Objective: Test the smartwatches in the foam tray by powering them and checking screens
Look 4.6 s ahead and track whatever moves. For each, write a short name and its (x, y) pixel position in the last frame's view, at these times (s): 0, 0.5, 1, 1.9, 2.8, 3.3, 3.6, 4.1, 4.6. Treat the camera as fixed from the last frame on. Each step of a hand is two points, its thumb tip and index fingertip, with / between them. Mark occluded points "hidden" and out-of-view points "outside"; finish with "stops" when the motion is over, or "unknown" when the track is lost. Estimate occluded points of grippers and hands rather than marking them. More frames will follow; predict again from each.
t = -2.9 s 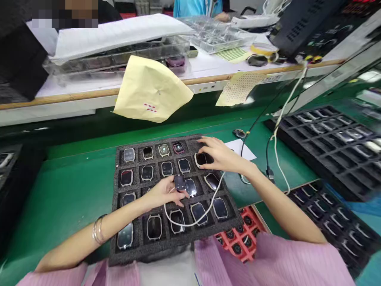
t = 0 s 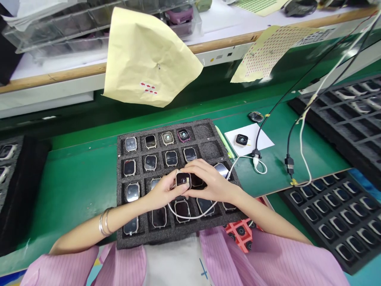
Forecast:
square smartwatch: (183, 180) (184, 189) (182, 179) (183, 180) (201, 159) (210, 148) stops
square smartwatch: (189, 154) (189, 154) (189, 154) (189, 154) (193, 153) (170, 178) (169, 181) (169, 184) (170, 184)
left hand: (189, 184)/(189, 177) (189, 197)/(186, 192) (188, 185)/(190, 175) (188, 186)/(189, 176) (180, 191)/(178, 179) (176, 185)/(176, 179) (175, 184)/(175, 181) (176, 188)/(176, 186) (176, 189)/(176, 187)
right hand: (184, 192)/(179, 172) (192, 194)/(183, 181) (188, 190)/(178, 170) (182, 190)/(178, 171) (190, 160)/(191, 149) (171, 186)/(164, 173) (171, 188)/(163, 173) (170, 195)/(164, 175) (170, 197)/(165, 176)

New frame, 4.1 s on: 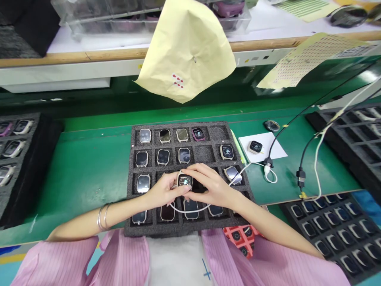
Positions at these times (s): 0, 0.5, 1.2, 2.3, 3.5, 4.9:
square smartwatch: (185, 181) (186, 181) (187, 184) hidden (204, 152) (204, 152)
square smartwatch: (184, 155) (184, 155) (184, 155) (184, 154) (171, 179) (172, 183)
left hand: (192, 186)/(190, 184) (192, 187)/(189, 185) (193, 191)/(193, 185) (180, 189)/(181, 184) (179, 186)/(172, 188) (179, 191)/(176, 188)
right hand: (185, 192)/(180, 172) (184, 194)/(182, 172) (186, 196)/(183, 177) (187, 161)/(187, 151) (172, 188)/(166, 171) (174, 191)/(170, 175)

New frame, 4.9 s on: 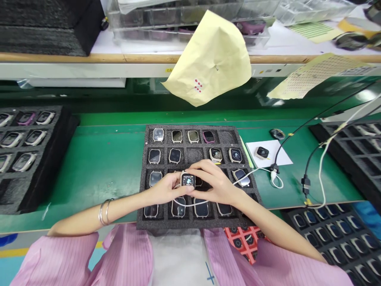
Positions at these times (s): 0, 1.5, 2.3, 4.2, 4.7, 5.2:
square smartwatch: (188, 180) (192, 154) stops
square smartwatch: (174, 156) (168, 176) (168, 179) hidden (170, 153) (170, 153)
square smartwatch: (154, 156) (154, 156) (154, 156) (158, 167) (155, 183) (149, 182)
left hand: (195, 188)/(190, 186) (173, 180)/(167, 185) (173, 183)/(169, 184) (159, 197)/(162, 186) (164, 189)/(161, 188) (156, 185)/(148, 195)
right hand: (189, 188)/(186, 172) (170, 181)/(163, 169) (167, 186)/(164, 171) (159, 170)/(155, 159) (159, 188)/(152, 176) (158, 184)/(152, 175)

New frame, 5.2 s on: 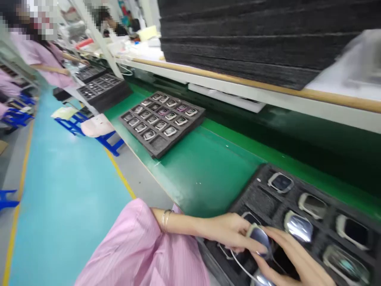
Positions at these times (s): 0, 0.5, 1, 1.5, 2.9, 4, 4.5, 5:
square smartwatch: (259, 239) (265, 254) (267, 255) (268, 257) (272, 209) (271, 205) stops
square smartwatch: hidden (249, 228) (249, 228) (249, 228) (249, 228) (255, 257) (248, 266) (247, 259)
left hand: (276, 258)/(244, 247) (280, 267)/(259, 260) (282, 270)/(258, 261) (278, 268)/(257, 260) outside outside/(251, 273) outside/(251, 275) (266, 279)/(251, 266)
right hand: (258, 248)/(259, 232) (259, 263)/(263, 241) (255, 268)/(264, 243) (257, 268)/(262, 243) (258, 224)/(266, 215) unknown

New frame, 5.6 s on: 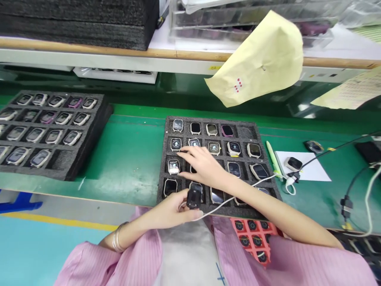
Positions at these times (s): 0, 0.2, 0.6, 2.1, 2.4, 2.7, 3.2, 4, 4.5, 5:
black charging puck with white cable: (194, 199) (195, 192) (191, 184) hidden hidden hidden (199, 196) hidden hidden hidden
square smartwatch: (196, 168) (196, 167) (196, 167) (195, 191) (195, 192) (195, 193) (196, 169) stops
square smartwatch: (215, 171) (215, 171) (215, 171) (215, 171) (215, 171) (215, 171) (216, 179) (217, 192) (212, 194) (213, 199)
left hand: (202, 213)/(202, 202) (204, 205)/(202, 197) (202, 196)/(198, 188) (202, 194)/(197, 196) (203, 195)/(196, 197) (203, 197)/(200, 196) (210, 210)/(208, 196) (222, 204)/(216, 194) (218, 198)/(214, 196) (218, 203)/(215, 203)
right hand: (182, 172)/(179, 159) (193, 173)/(194, 163) (197, 173)/(196, 166) (194, 198)/(192, 183) (195, 198)/(193, 183) (197, 200)/(194, 186) (205, 175)/(203, 163) (213, 202)/(211, 186) (208, 202)/(206, 188) (216, 210)/(209, 190)

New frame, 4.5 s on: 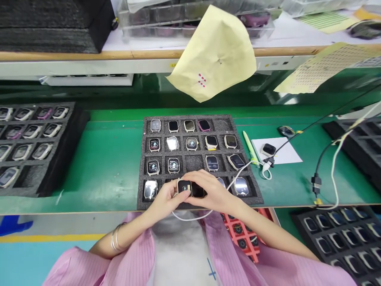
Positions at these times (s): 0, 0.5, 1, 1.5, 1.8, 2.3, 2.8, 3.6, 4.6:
black charging puck with white cable: hidden hidden hidden (184, 187) (189, 188) (199, 187) hidden hidden (204, 192)
square smartwatch: (184, 188) (184, 192) (184, 193) (194, 181) (191, 164) stops
square smartwatch: (212, 163) (212, 163) (212, 163) (212, 163) (212, 164) (213, 174) (197, 190) (191, 192) (213, 166)
left hand: (191, 190)/(190, 189) (190, 195)/(191, 196) (190, 196)/(191, 197) (196, 203)/(194, 189) (200, 203)/(197, 194) (211, 206)/(207, 188) (207, 195)/(199, 196) (199, 195)/(196, 196) (217, 208)/(212, 199)
right hand: (184, 196)/(182, 183) (189, 203)/(182, 184) (190, 204)/(182, 186) (191, 187)/(188, 171) (202, 168)/(199, 157) (210, 181)/(208, 167) (199, 196)/(193, 183) (192, 204)/(188, 181) (221, 170)/(217, 157)

